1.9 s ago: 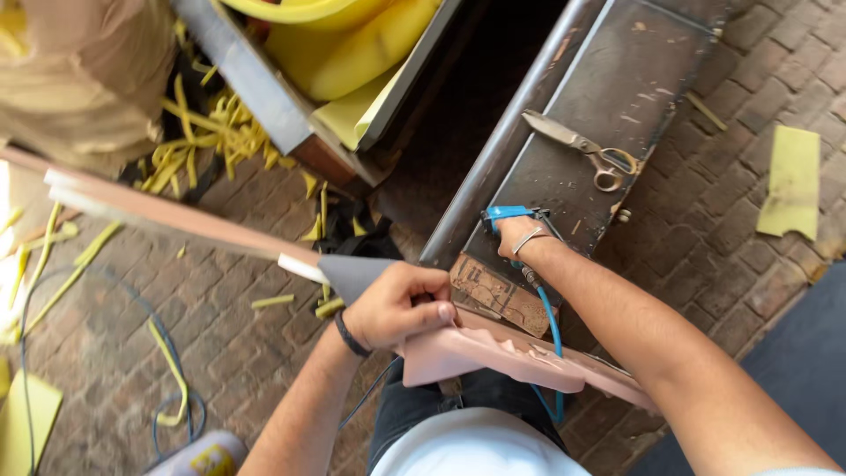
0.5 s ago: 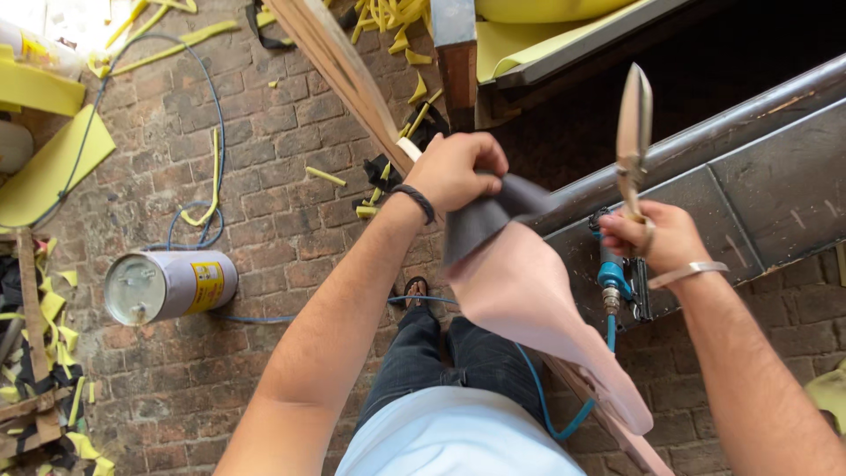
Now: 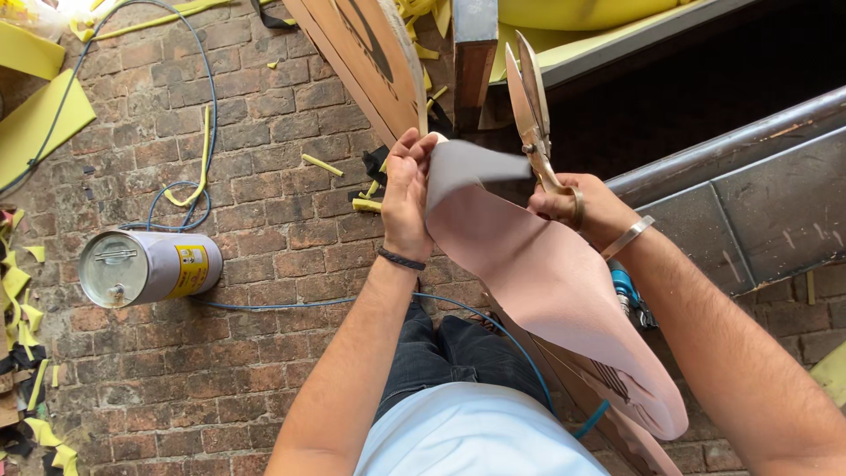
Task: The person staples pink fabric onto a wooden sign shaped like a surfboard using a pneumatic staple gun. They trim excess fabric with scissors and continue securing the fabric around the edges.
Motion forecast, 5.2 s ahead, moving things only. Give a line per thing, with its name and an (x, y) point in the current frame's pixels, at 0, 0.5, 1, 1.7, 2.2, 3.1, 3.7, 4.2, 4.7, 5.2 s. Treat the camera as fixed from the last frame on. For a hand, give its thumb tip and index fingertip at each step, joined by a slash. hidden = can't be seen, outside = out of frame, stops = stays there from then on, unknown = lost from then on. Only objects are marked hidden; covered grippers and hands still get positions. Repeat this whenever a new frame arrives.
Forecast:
large metal scissors: (535, 132) (513, 93) (541, 62) (525, 116) (524, 93) (497, 65) (530, 89) (538, 92) (764, 314) (438, 384)
scalloped wooden board: (443, 212) (453, 200) (457, 193) (447, 192) (443, 182) (443, 181) (447, 175) (433, 156) (411, 111) (440, 170)
pink fabric strip: (535, 264) (532, 230) (515, 186) (534, 223) (535, 218) (536, 211) (540, 207) (528, 192) (521, 210) (559, 285)
left hand: (403, 162)/(413, 131) (397, 129)/(413, 115) (405, 100)/(389, 96) (506, 217)/(505, 211) (512, 206)/(503, 198) (509, 201)/(503, 195) (511, 193)/(503, 189) (492, 184)/(488, 171) (450, 202)/(452, 202) (522, 297)/(526, 277)
right hand: (527, 203)/(536, 203) (516, 187)/(525, 176) (531, 164)/(543, 154) (537, 202)/(535, 186) (532, 192)/(532, 178) (525, 192)/(523, 181) (532, 189)/(529, 174) (557, 160)/(554, 162) (728, 281)/(732, 296) (389, 405)/(389, 419)

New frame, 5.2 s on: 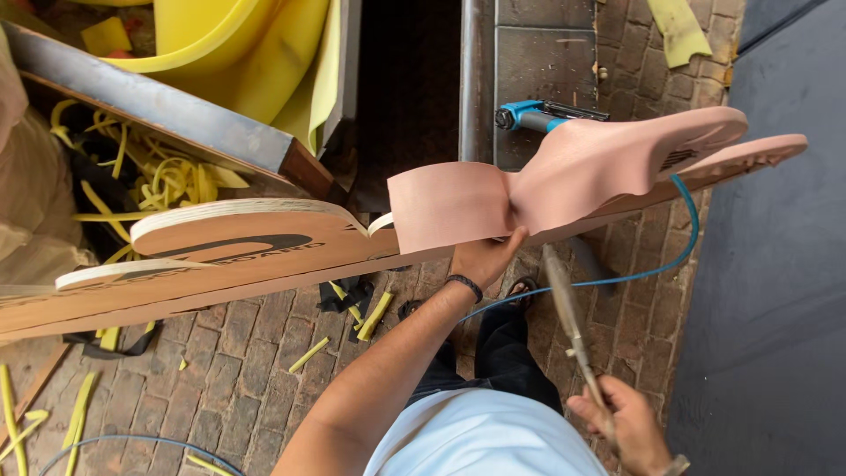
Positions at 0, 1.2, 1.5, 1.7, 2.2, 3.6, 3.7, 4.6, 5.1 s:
large metal scissors: (578, 344) (542, 293) (542, 293) (562, 306) (695, 63) (545, 95) (541, 94) (538, 103) (538, 84)
scalloped wooden board: (377, 249) (384, 244) (383, 243) (381, 247) (376, 236) (345, 249) stops
pink fabric strip: (529, 196) (538, 183) (537, 183) (537, 189) (529, 195) (530, 220) (530, 219) (526, 227) (516, 227)
left hand: (526, 231)/(508, 219) (516, 226)/(514, 224) (513, 229)/(511, 226) (510, 231)/(506, 233) (519, 257)/(517, 221) (546, 235)/(534, 223) (544, 236)/(534, 223) (537, 245)/(531, 230) (535, 249)/(521, 229)
right hand: (571, 400)/(583, 406) (529, 336)/(549, 359) (529, 338)/(546, 360) (563, 361)/(583, 382) (715, 152)/(734, 128) (604, 63)/(584, 43) (600, 64)/(580, 44) (593, 73)/(574, 56) (592, 84)/(588, 62)

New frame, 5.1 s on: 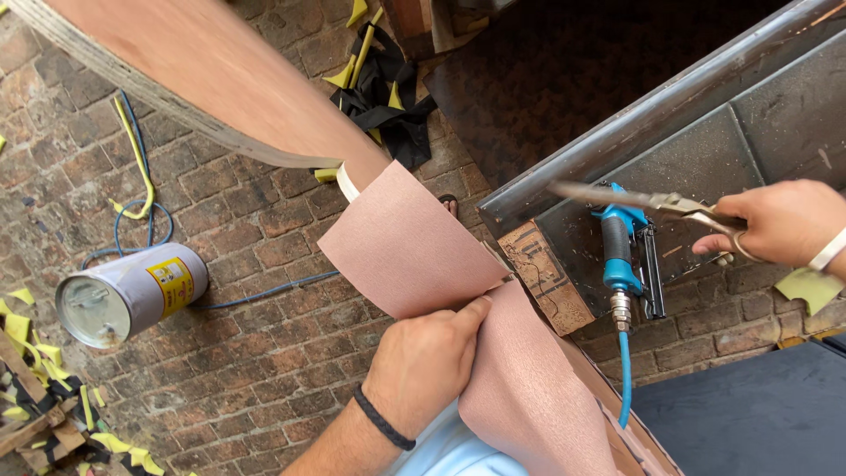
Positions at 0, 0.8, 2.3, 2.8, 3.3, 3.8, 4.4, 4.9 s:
blue pneumatic staple gun: (621, 245) (621, 245) (523, 292) (460, 291) (466, 282) (451, 274) (440, 276) (438, 274)
large metal scissors: (668, 205) (671, 173) (669, 189) stops
scalloped wooden board: (344, 145) (336, 128) (442, 216) (437, 201) (431, 196) (415, 184) stops
pink fabric strip: (482, 297) (462, 271) (576, 224) (589, 223) (590, 224) (592, 205) (578, 205) (585, 210)
left hand: (470, 331)/(484, 303) (436, 286)/(450, 262) (494, 231)/(510, 199) (515, 222)/(532, 194) (508, 221)/(527, 197) (494, 194)/(519, 176) (493, 198)/(517, 181) (494, 204)/(515, 184)
right hand: (700, 253)/(727, 233) (655, 202)/(659, 197) (487, 245)/(498, 264) (440, 246)/(464, 242) (447, 239)/(466, 235) (427, 232)/(454, 225) (417, 232)/(445, 225) (416, 230)/(437, 226)

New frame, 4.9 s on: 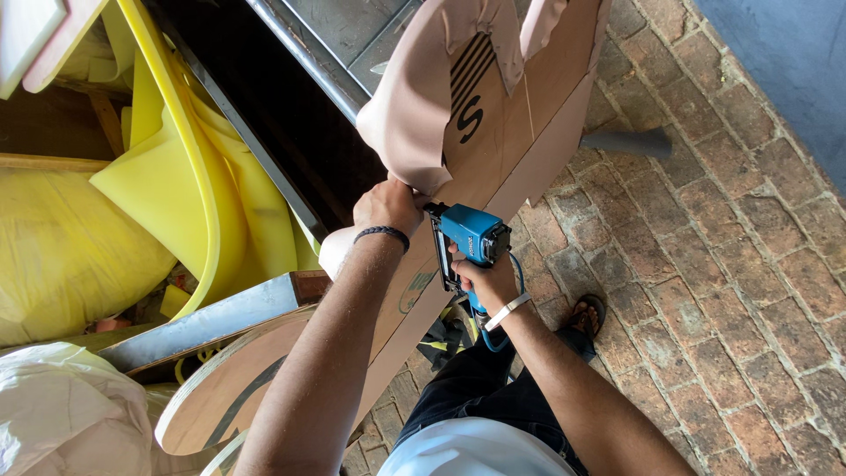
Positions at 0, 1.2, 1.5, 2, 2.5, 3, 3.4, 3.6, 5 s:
blue pneumatic staple gun: (471, 238) outside outside outside (164, 45) (252, 118) (258, 129) (247, 123) (272, 123)
scalloped wooden board: (418, 271) (414, 259) (383, 220) (332, 238) (362, 264) (375, 289) (377, 292) (341, 253) (369, 252)
pink fabric strip: (402, 135) (423, 185) (403, 180) (372, 196) (441, 247) (458, 267) (460, 270) (406, 224) (394, 290)
left hand: (422, 204)/(406, 191) (417, 226)/(405, 207) (393, 213)/(382, 195) (315, 300)/(323, 294) (418, 229)/(418, 251) (442, 263)/(442, 273) (439, 271)/(436, 279) (390, 211)/(395, 232) (433, 207)/(460, 234)
right hand: (455, 266)/(453, 248) outside outside unknown

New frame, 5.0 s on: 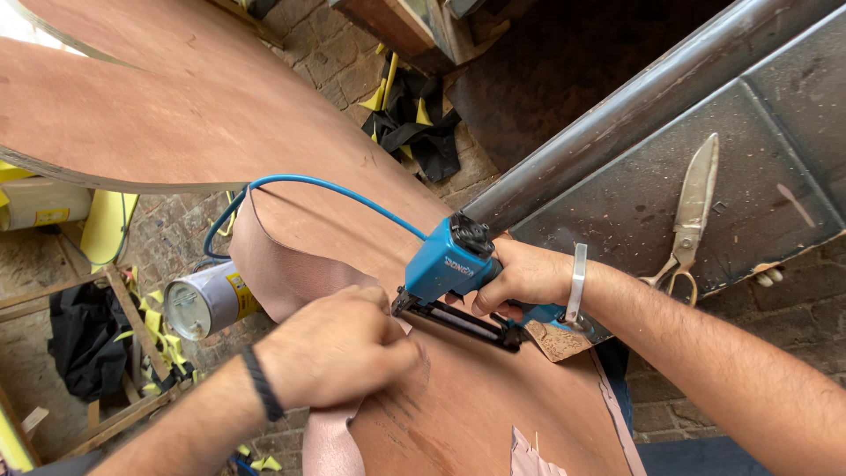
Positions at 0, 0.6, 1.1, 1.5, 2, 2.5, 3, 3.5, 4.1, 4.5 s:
blue pneumatic staple gun: (453, 271) hidden (779, 283) (616, 333) (514, 166) (514, 166) (514, 166) (538, 257) (171, 217) (253, 301)
scalloped wooden board: (370, 231) (408, 350) (400, 347) (381, 300) (373, 249) (370, 237) (389, 246) (378, 244) (349, 238) (360, 242)
pink fabric strip: (311, 284) (313, 354) (224, 296) (269, 288) (272, 245) (294, 263) (297, 274) (284, 277) (287, 282) (291, 291)
left hand: (405, 351)/(389, 353) (391, 376)/(382, 310) (369, 306)/(379, 241) (334, 344)/(266, 286) (312, 216)/(307, 239) (318, 239)/(304, 249) (354, 305)/(340, 308) (358, 338)/(330, 323) (357, 321)/(335, 317) (373, 340)/(347, 339)
right hand: (481, 313)/(469, 301) (700, 97)/(706, 25) outside (606, 231)/(544, 221) (467, 254)/(465, 269) (360, 281)/(366, 291) (501, 300)/(509, 289) (593, 268)/(547, 263) (424, 266)/(402, 269) (436, 301)/(424, 298)

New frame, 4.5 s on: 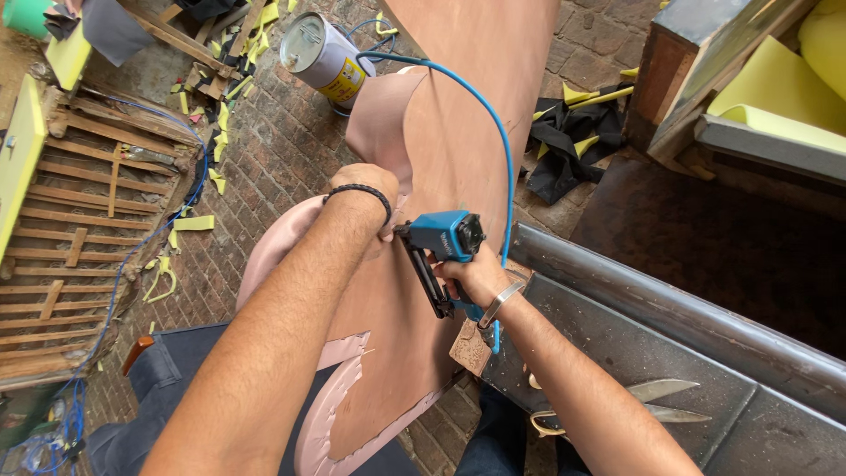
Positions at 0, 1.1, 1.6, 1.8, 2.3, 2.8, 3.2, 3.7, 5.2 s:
blue pneumatic staple gun: (444, 249) (383, 299) hidden (221, 222) (150, 208) (98, 172) (54, 165) (19, 154) (20, 131)
scalloped wooden board: (449, 185) (447, 184) (460, 151) (455, 151) (418, 159) (407, 153) (397, 162) (394, 165) (406, 147)
pink fabric strip: (381, 152) (389, 181) (386, 183) (374, 181) (352, 178) (343, 174) (333, 179) (332, 177) (336, 167)
left hand: (379, 239)/(368, 217) (356, 183)/(367, 171) (359, 205)/(360, 180) (356, 210)/(362, 176) (326, 201)/(339, 153) (320, 224)/(325, 142) (301, 206)/(313, 165) (290, 230)/(307, 178) (304, 176)/(327, 177)
right hand: (436, 271)/(432, 260) (491, 291)/(482, 260) (455, 256)/(439, 230) (426, 253)/(414, 228) (401, 257)/(394, 238) (380, 249)/(376, 224) (385, 266)/(373, 235) (369, 271)/(350, 238) (374, 248)/(365, 220)

